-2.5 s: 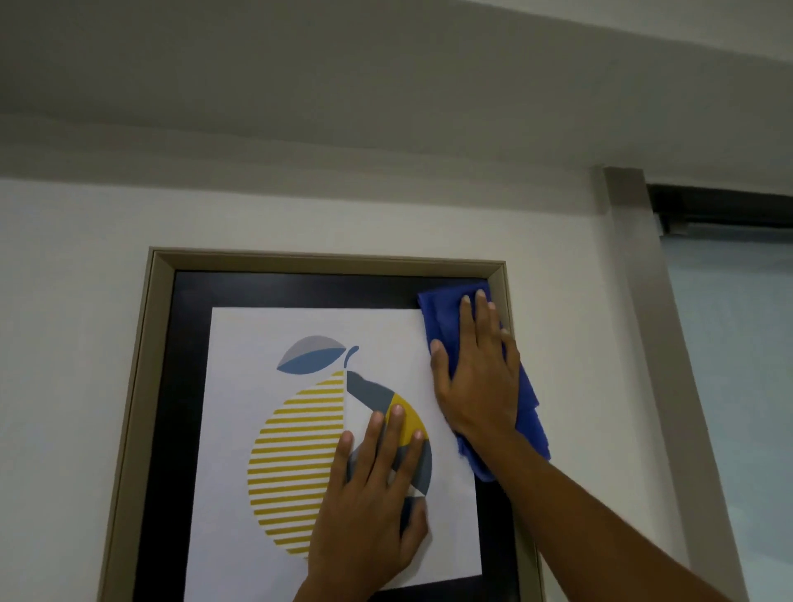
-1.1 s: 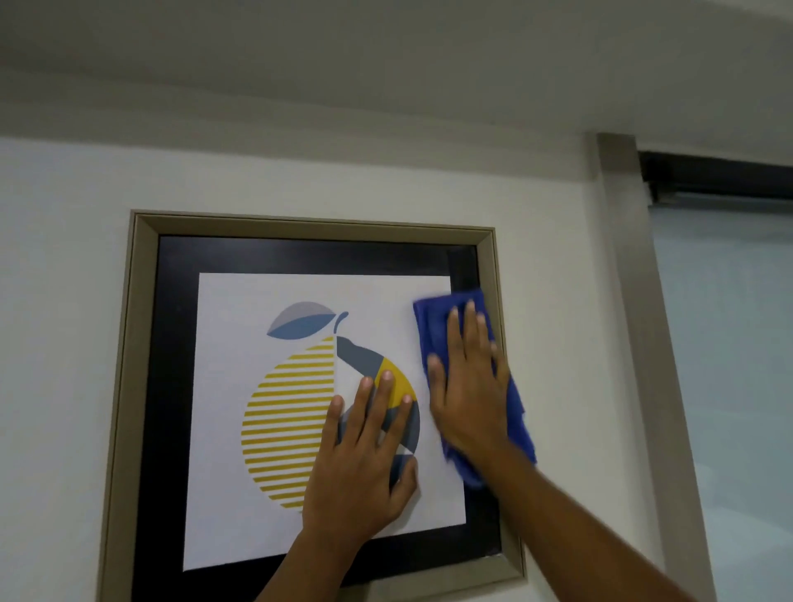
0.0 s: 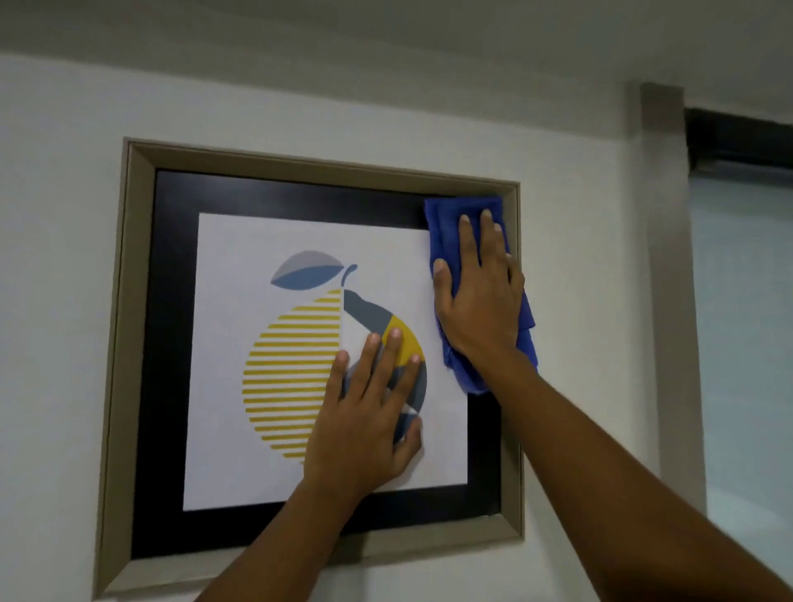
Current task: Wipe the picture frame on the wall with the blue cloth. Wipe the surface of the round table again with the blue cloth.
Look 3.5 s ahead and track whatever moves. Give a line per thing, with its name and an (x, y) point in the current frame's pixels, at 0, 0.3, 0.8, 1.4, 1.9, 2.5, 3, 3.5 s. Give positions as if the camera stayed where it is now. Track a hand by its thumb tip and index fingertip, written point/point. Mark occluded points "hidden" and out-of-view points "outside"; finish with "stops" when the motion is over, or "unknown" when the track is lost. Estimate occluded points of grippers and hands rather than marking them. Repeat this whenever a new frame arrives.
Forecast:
blue cloth: (478, 292) (473, 475) (474, 281) (474, 449) (479, 289) (539, 514) outside outside
left hand: (412, 417)/(408, 352) (412, 414)/(408, 349) (413, 418)/(408, 352) (412, 415)/(406, 351) (413, 415)/(409, 354) (479, 502)/(467, 434) outside outside
right hand: (444, 262)/(471, 221) (442, 442)/(475, 395) (448, 243)/(475, 205) (441, 409)/(473, 372) (451, 268)/(484, 235) (522, 559)/(509, 479) outside outside

